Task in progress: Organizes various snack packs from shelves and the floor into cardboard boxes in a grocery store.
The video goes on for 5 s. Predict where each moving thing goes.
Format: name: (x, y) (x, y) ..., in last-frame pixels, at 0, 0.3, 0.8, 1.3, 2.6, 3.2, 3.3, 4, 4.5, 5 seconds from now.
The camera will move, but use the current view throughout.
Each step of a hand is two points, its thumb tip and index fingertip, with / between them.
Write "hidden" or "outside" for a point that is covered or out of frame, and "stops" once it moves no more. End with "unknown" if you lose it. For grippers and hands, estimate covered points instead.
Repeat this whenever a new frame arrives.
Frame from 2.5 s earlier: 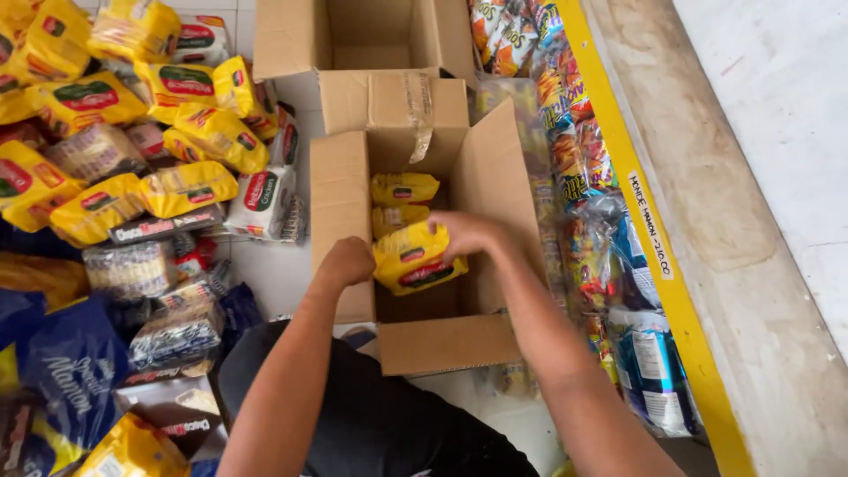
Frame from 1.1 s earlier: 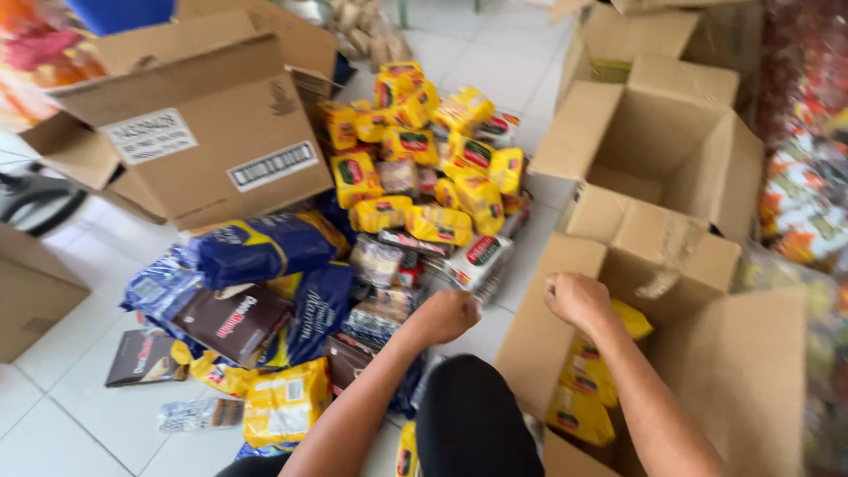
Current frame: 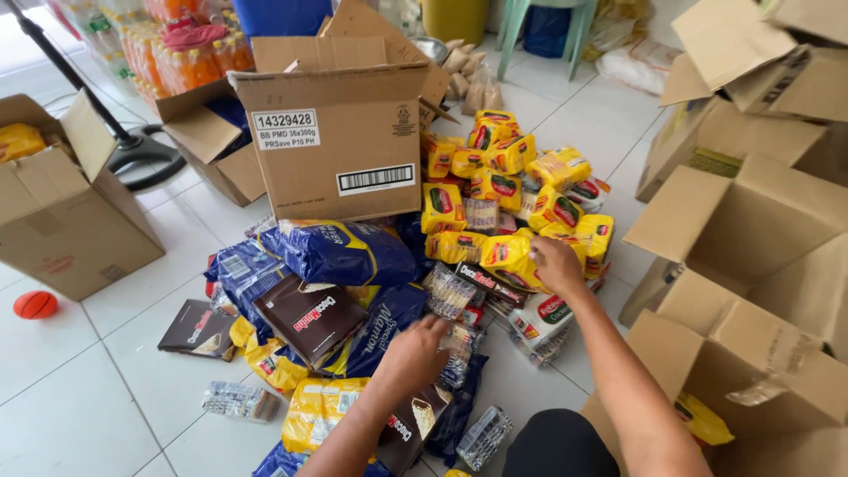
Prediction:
yellow Rebisco cracker pack: (514, 257) (503, 311) (438, 318) (436, 304) (655, 377) (669, 384) (669, 392) (678, 429) (679, 434) (685, 431)
left hand: (447, 351)/(447, 337) (490, 349)/(462, 280) (423, 319)/(419, 304) (400, 308)/(413, 296) (669, 390)/(650, 370) (673, 387)/(653, 369) (675, 391)/(654, 373) (682, 422)/(661, 401) (682, 426)/(664, 402) (688, 427)/(667, 398)
right hand: (533, 251)/(535, 245) (507, 276)/(509, 268) (498, 298)/(482, 281) (500, 294)/(478, 287) (693, 407)/(682, 402) (602, 445)/(614, 421) (602, 461)/(604, 427) outside outside outside

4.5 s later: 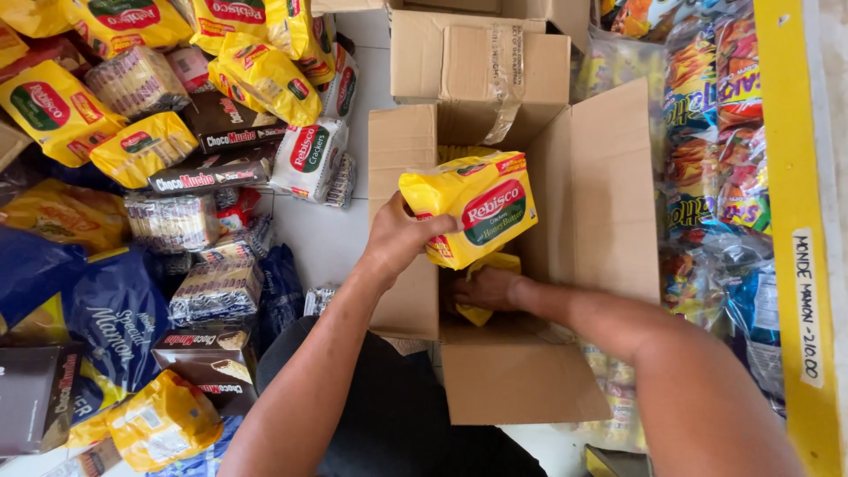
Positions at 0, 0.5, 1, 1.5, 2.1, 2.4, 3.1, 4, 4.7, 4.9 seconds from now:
yellow Rebisco cracker pack: (473, 208) (474, 204) (468, 198) (471, 198) (467, 197) (464, 192) (467, 190) (447, 176) (452, 170) (454, 167)
yellow Rebisco cracker pack: (488, 288) (503, 287) (506, 294) stops
yellow Rebisco cracker pack: hidden hidden (466, 278) (458, 298) (469, 303) stops
yellow Rebisco cracker pack: hidden hidden hidden hidden (458, 266) (463, 260) hidden (469, 239) stops
left hand: (454, 223)/(439, 197) (457, 222)/(438, 192) (451, 216)/(433, 188) (453, 214)/(436, 186) (451, 215)/(433, 188) (447, 209)/(427, 184) (450, 208)/(430, 184) (439, 197)/(419, 178) (444, 189)/(416, 168) (444, 188)/(419, 167)
right hand: (473, 300)/(462, 298) (492, 311)/(486, 312) (444, 247)/(435, 223) (469, 307)/(453, 301) (448, 281)/(450, 243) (433, 284)/(440, 248) (429, 232)/(435, 205) (495, 179)/(494, 158) (497, 171)/(505, 152) (521, 171)/(511, 148)

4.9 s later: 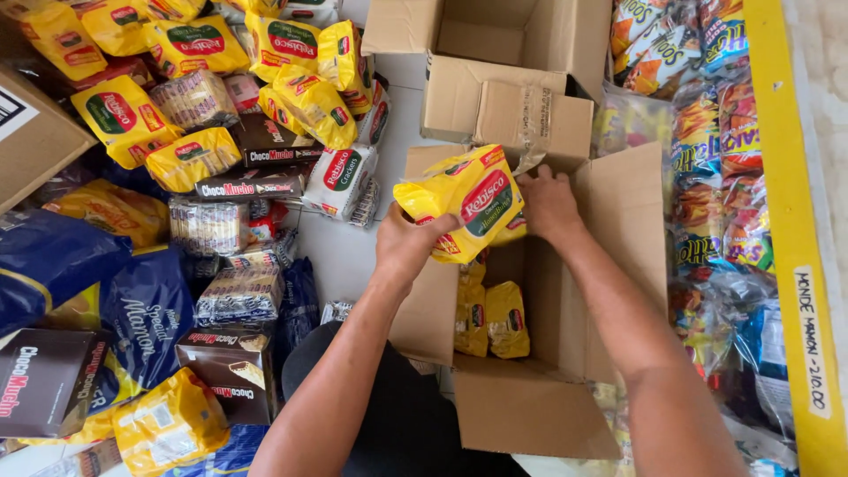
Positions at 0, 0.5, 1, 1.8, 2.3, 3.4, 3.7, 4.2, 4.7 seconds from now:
yellow Rebisco cracker pack: (465, 203) (468, 207) (461, 202) (471, 194) (463, 198) (478, 200) (486, 217) (525, 223) (497, 193)
yellow Rebisco cracker pack: (510, 228) (508, 266) (508, 264) (503, 249) (499, 252) (495, 262) (494, 255) stops
left hand: (455, 220)/(433, 200) (458, 219)/(435, 200) (454, 217)/(431, 197) (461, 212)/(437, 194) (454, 212)/(434, 198) (465, 218)/(446, 197) (472, 230)/(448, 206) (490, 256)/(466, 199) (467, 285)/(452, 237)
right hand: (524, 212)/(516, 191) (509, 243)/(491, 238) (491, 237)/(500, 218) (514, 235)/(503, 247) (516, 258)/(479, 284) (505, 235)/(483, 241) (544, 184)/(534, 180) (526, 242)/(505, 183) (490, 208)/(486, 177)

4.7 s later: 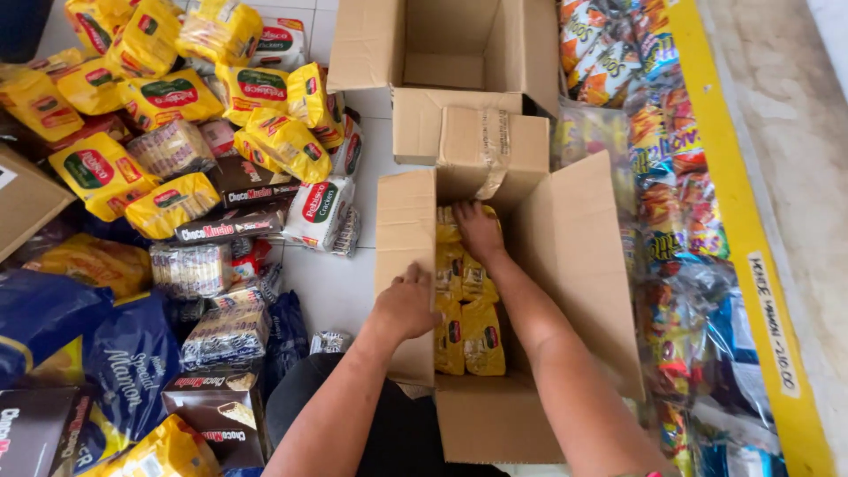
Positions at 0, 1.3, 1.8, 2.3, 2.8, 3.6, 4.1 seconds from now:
yellow Rebisco cracker pack: (466, 223) (451, 236) stops
yellow Rebisco cracker pack: (288, 144) (288, 144) (269, 147) (195, 289) (204, 356) outside (408, 434)
left hand: (441, 319)/(424, 271) (249, 291)/(257, 305) (259, 300)/(274, 312) (64, 353)/(183, 287) (54, 446)/(127, 369) outside/(305, 411) (352, 459)/(326, 369)
right hand: (464, 235)/(456, 206) (272, 158)/(288, 128) (245, 156)/(259, 112) (198, 320)/(66, 311) (288, 406)/(252, 327) outside/(281, 441) (452, 445)/(434, 366)

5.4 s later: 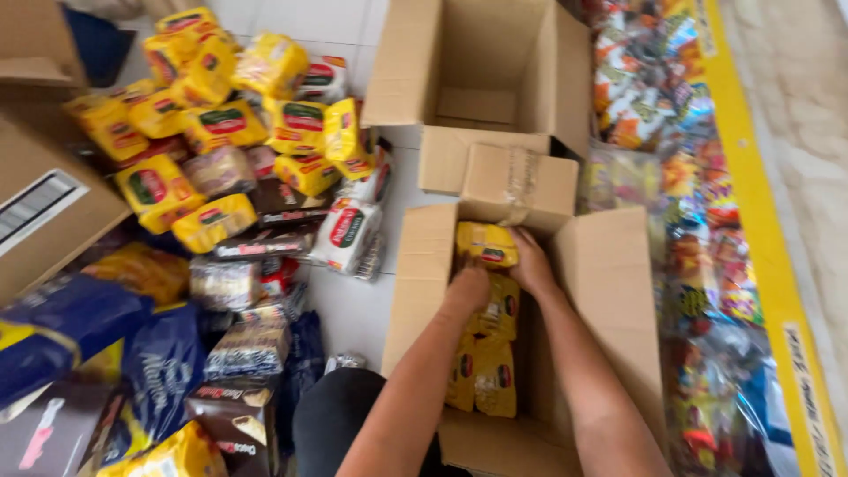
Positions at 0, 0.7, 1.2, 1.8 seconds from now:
yellow Rebisco cracker pack: (486, 245) (464, 251) stops
left hand: (480, 283)/(475, 263) (433, 266)/(438, 251) (221, 371)/(223, 351) (340, 423)/(309, 414)
right hand: (509, 259)/(509, 226) (456, 329)/(461, 297) (478, 437)/(477, 391) (485, 348)/(491, 342)

